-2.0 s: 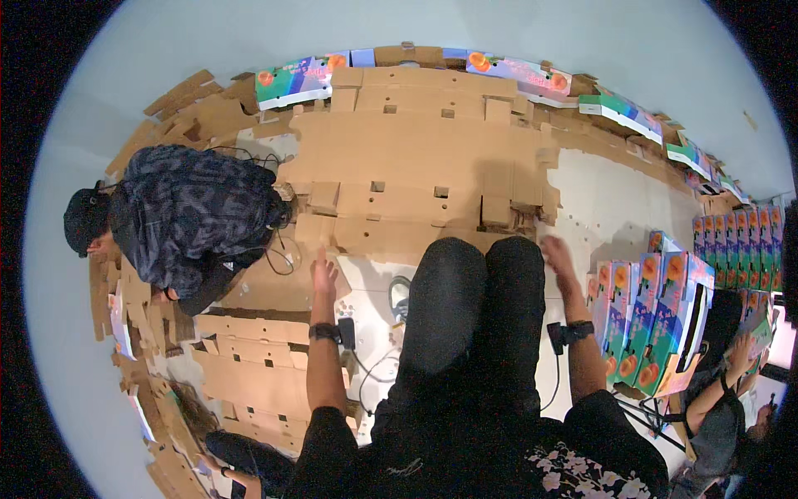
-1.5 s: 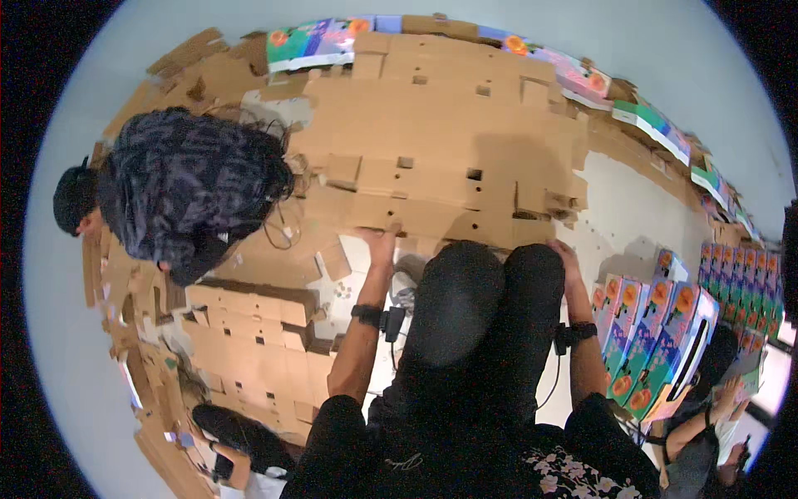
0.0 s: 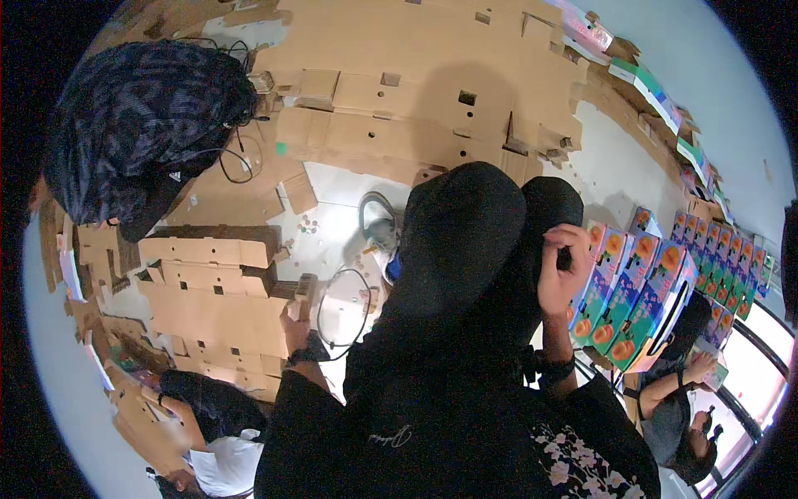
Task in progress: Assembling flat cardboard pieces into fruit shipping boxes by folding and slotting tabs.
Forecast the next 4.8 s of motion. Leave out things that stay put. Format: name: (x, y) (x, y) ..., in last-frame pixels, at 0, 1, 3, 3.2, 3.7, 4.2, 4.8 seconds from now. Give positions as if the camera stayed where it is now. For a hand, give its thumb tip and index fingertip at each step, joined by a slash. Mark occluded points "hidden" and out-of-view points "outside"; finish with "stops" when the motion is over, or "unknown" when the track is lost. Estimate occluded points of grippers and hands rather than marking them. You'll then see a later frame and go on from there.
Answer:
bundle of flat brown cardboard blanks: (218, 318) (208, 364) (506, 50) (506, 50) (501, 45) (492, 49) (448, 58)
left hand: (299, 305)/(291, 301) (279, 399)/(253, 389) (299, 253)/(303, 246) (306, 213)/(310, 209) (330, 66)/(336, 68) (334, 63)/(334, 60) (299, 186)/(305, 182)
right hand: (551, 241)/(551, 240) (322, 267)/(313, 249) (583, 186)/(569, 164) (604, 199)/(598, 188) (533, 212)/(524, 208) (552, 205)/(542, 200) (554, 222)/(556, 214)

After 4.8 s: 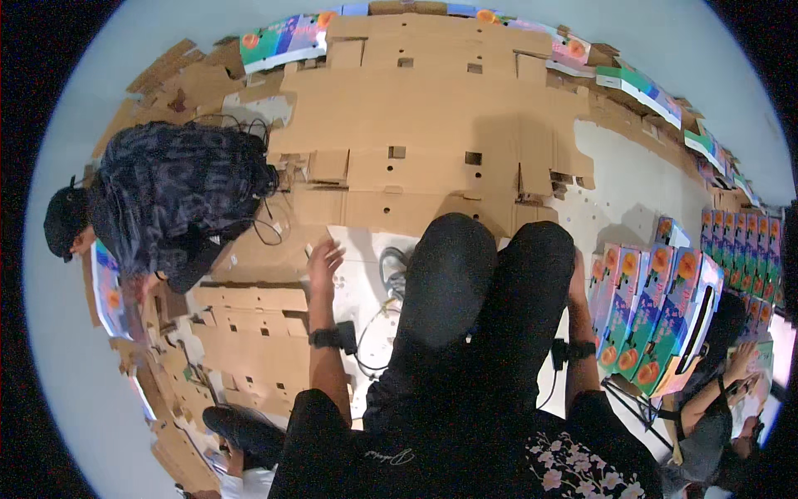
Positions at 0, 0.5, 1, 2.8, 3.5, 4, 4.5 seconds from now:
thick bundle of flat brown cardboard blanks: (256, 349) (256, 349) (254, 353) outside (534, 153) (483, 103) (451, 94)
peach-print cardboard fruit box: hidden hidden hidden hidden (506, 114) (485, 98) (452, 88)
left hand: (323, 247)/(329, 243) (328, 342)/(335, 342) (340, 348)/(329, 339) outside (115, 293)/(138, 252) (298, 189)/(295, 186) (299, 145)/(301, 151)
right hand: (564, 253)/(567, 244) (548, 272)/(552, 265) (557, 269)/(561, 261) (227, 374)/(233, 345) (667, 236)/(651, 201) (614, 245)/(605, 229) (541, 250)/(547, 233)

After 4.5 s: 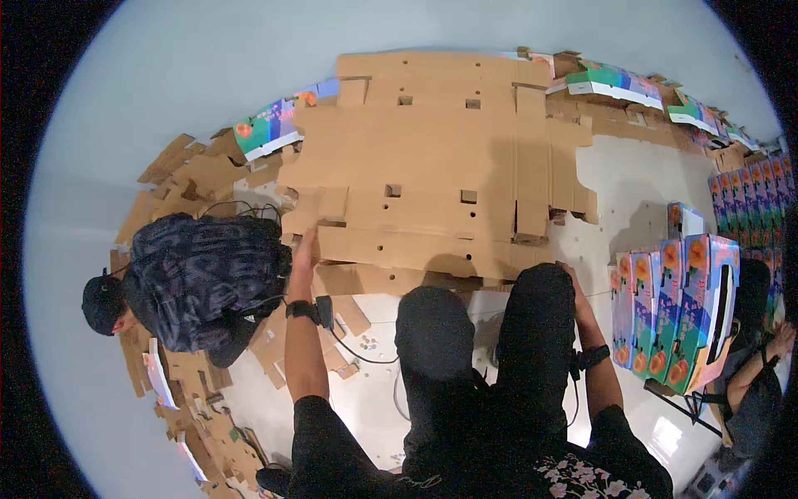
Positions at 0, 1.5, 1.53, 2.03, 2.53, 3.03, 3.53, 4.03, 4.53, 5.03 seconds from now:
thick bundle of flat brown cardboard blanks: (430, 156) (451, 181) (452, 182) (359, 315) stops
peach-print cardboard fruit box: (430, 150) (430, 169) (430, 169) (423, 178) (408, 182) (436, 216) (442, 337) (438, 335) (460, 347) (459, 334)
left hand: (309, 227)/(312, 230) (331, 273)/(300, 268) (331, 273)/(300, 267) (326, 269)/(307, 260) (317, 258)/(314, 249) (382, 312)/(383, 306) (494, 333)/(492, 302) (461, 445)/(473, 436) (410, 440)/(413, 414) (439, 454)/(439, 436)
right hand: (552, 279)/(556, 260) (546, 262)/(555, 244) (546, 262)/(555, 244) (552, 256)/(564, 236) (565, 216)/(558, 216) (575, 279)/(554, 250) (401, 456)/(397, 418) (579, 367)/(584, 349) (611, 406)/(607, 401) (640, 413)/(630, 358)

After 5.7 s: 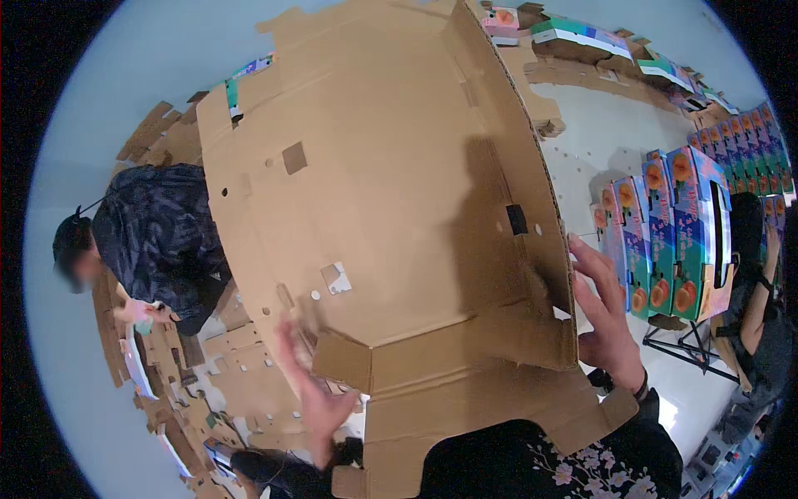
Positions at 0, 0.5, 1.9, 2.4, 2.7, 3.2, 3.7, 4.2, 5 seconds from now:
peach-print cardboard fruit box: (393, 193) (398, 201) (450, 223) (446, 228) (452, 225) (453, 225) (452, 221) (493, 204) (548, 258)
left hand: (366, 376)/(292, 327) (268, 423)/(254, 374) (425, 411)/(395, 366) (421, 400)/(360, 344) (414, 387)/(328, 334) (351, 360)/(345, 317) (358, 346)/(347, 303) (411, 343)/(360, 293) (402, 286)/(393, 192)
right hand: (546, 329)/(562, 276) (563, 320)/(539, 291) (599, 351)/(575, 339) (571, 282)/(569, 255) (583, 278)/(577, 251) (601, 302)/(584, 257) (588, 294)/(584, 249) (650, 303)/(647, 221) (710, 312)/(724, 197)

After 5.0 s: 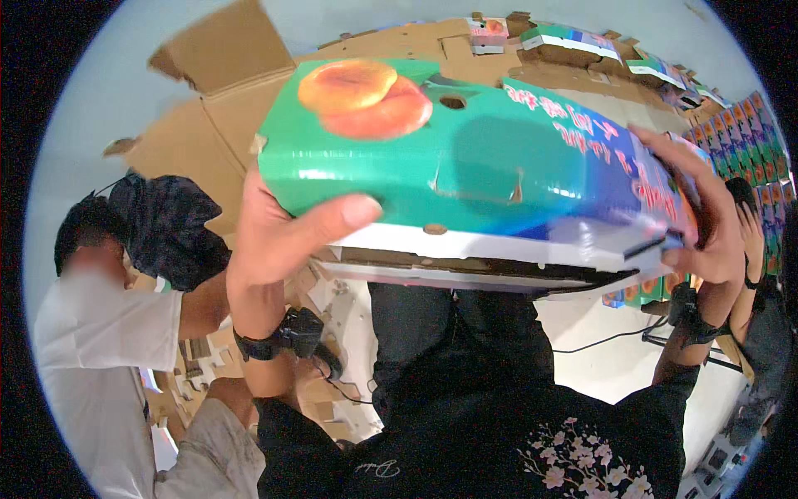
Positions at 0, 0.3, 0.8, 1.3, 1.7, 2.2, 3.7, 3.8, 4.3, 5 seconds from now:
peach-print cardboard fruit box: (468, 181) (451, 140) (424, 146) (405, 159) (410, 152) (418, 154) (421, 158) (424, 170) (420, 189) (418, 172)
left hand: (355, 187)/(356, 140) (257, 84)/(285, 62) (317, 180)/(335, 146) (366, 244)/(370, 215) (397, 284)/(383, 254) (364, 320)/(329, 295) (369, 280)/(340, 227) (375, 297)/(342, 240) (371, 380)/(376, 341) (347, 304)/(337, 265)
right hand: (670, 251)/(659, 137) (688, 227)/(701, 241) (366, 417)/(317, 361) (497, 251)/(490, 183) (503, 233)/(524, 179) (541, 275)/(558, 253) (536, 255)/(540, 228) (539, 267)/(541, 236) (547, 343)/(557, 268) (559, 243)/(544, 211)

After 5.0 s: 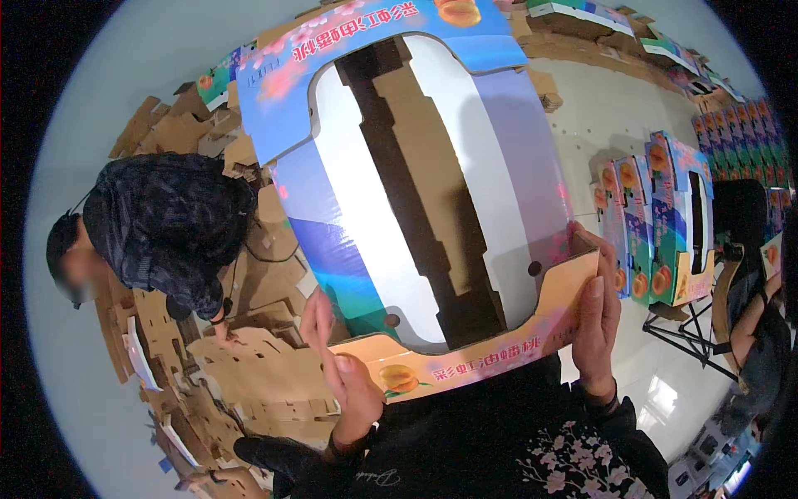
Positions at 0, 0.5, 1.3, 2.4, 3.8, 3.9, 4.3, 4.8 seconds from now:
peach-print cardboard fruit box: (424, 200) (419, 191) (621, 178) (695, 207) stops
cardboard box blank with green flap: hidden hidden (367, 75) (367, 75) (351, 163) (345, 164) (350, 177) (403, 191)
left hand: (337, 353)/(321, 292) (333, 312)/(316, 262) (592, 331)/(575, 249) (443, 266)/(445, 261) (484, 259)/(459, 217) (471, 248)/(447, 204) (439, 302)/(450, 281) (387, 381)/(374, 361)
right hand: (592, 275)/(575, 229) (576, 252)/(575, 214) (659, 252)/(677, 221) (546, 172)/(557, 153) (399, 431)/(374, 393) (372, 432)/(345, 382) (488, 330)/(488, 292) (572, 335)/(568, 310)

